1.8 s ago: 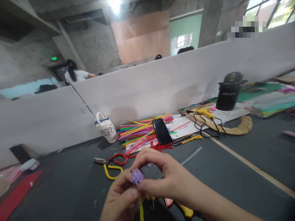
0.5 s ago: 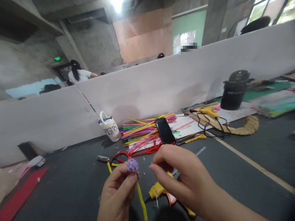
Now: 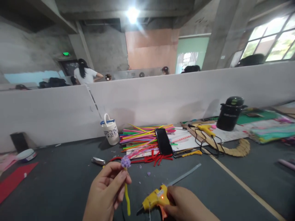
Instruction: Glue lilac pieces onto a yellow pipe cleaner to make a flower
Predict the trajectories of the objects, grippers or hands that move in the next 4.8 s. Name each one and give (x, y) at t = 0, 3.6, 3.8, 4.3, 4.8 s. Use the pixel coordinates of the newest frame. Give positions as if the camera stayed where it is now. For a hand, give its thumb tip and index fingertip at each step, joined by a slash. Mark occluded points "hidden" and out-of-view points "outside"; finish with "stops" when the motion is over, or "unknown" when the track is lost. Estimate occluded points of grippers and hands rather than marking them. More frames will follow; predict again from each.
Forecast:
lilac flower on yellow pipe cleaner: (125, 163) (123, 167) (114, 159) (119, 164) (142, 177)
yellow glue gun with orange trigger: (159, 198) (192, 177) (165, 170) (156, 195) (164, 193)
left hand: (128, 167)/(125, 172) (125, 167)/(123, 178) (117, 162)/(115, 170) (121, 165)/(121, 174) (148, 180)/(143, 194)
right hand: (168, 206)/(168, 208) (166, 187)/(157, 186) (164, 187)/(157, 184) (160, 198)/(169, 201) (153, 183)/(151, 190)

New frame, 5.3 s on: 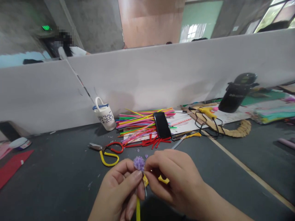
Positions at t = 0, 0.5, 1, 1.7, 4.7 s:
right hand: (147, 171)/(148, 176) (148, 169)/(148, 174) (150, 176)/(151, 181) (147, 173)/(149, 178) (155, 198)/(139, 178)

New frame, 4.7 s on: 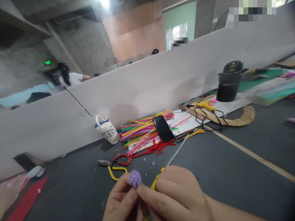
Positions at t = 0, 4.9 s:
lilac flower on yellow pipe cleaner: (135, 179) (141, 189)
right hand: (150, 207)/(139, 189) (146, 208)/(140, 182)

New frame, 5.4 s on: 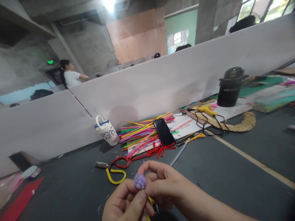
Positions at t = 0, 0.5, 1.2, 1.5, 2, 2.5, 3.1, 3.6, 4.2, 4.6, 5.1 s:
lilac flower on yellow pipe cleaner: (140, 182) (142, 176) (139, 175) (138, 175) (141, 182) (134, 164) (131, 173) (132, 186) (145, 205) (149, 205) (151, 197)
right hand: (145, 194)/(140, 180) (143, 184)/(142, 178) (140, 177)/(144, 180) (138, 184)/(140, 179) (139, 193)/(139, 178) (136, 180)/(141, 184) (140, 195)/(141, 202) (140, 210)/(146, 212) (147, 216)/(143, 214) (150, 214)/(145, 216) (150, 209)/(148, 210)

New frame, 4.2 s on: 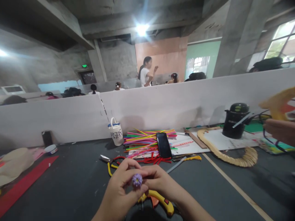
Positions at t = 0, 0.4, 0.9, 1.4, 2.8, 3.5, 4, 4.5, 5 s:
lilac flower on yellow pipe cleaner: (137, 180) (139, 181) (141, 178) (141, 175) (132, 165) (136, 156) (136, 168) (135, 180) (136, 170)
left hand: (146, 184)/(150, 177) (145, 183)/(148, 177) (146, 178)/(147, 181) (146, 179)/(148, 180) (145, 173)/(146, 158) (135, 161)/(136, 160) (137, 170)/(137, 172) (137, 181)/(137, 179) (139, 174)/(136, 170)
right hand: (137, 187)/(134, 189) (139, 184)/(135, 188) (139, 182)/(138, 187) (142, 183)/(139, 187) (142, 169)/(141, 173) (140, 168)/(137, 176) (136, 177)/(137, 186) (134, 186)/(135, 185) (135, 180)/(137, 187)

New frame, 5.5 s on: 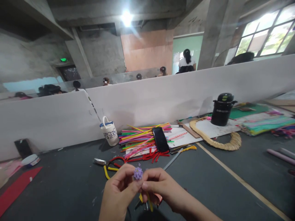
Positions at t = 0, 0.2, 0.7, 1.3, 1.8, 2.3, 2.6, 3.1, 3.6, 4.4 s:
lilac flower on yellow pipe cleaner: (138, 174) (138, 174) (137, 169) (138, 173) (135, 183) (137, 189) (138, 187) (137, 185) (141, 183) (138, 188)
left hand: (145, 177)/(140, 179) (144, 176)/(141, 178) (139, 174)/(137, 174) (146, 176)/(140, 168) (145, 186)/(142, 178) (142, 193)/(143, 193) (144, 188)/(145, 190) (144, 186)/(145, 188) (144, 189)/(144, 176) (142, 185)/(145, 191)
right hand: (140, 185)/(141, 191) (140, 184)/(142, 190) (138, 182)/(142, 190) (143, 181)/(145, 192) (142, 188)/(143, 197) (145, 191)/(144, 198) (145, 189)/(145, 198) (146, 189)/(147, 197) (150, 184)/(149, 191) (149, 190)/(148, 197)

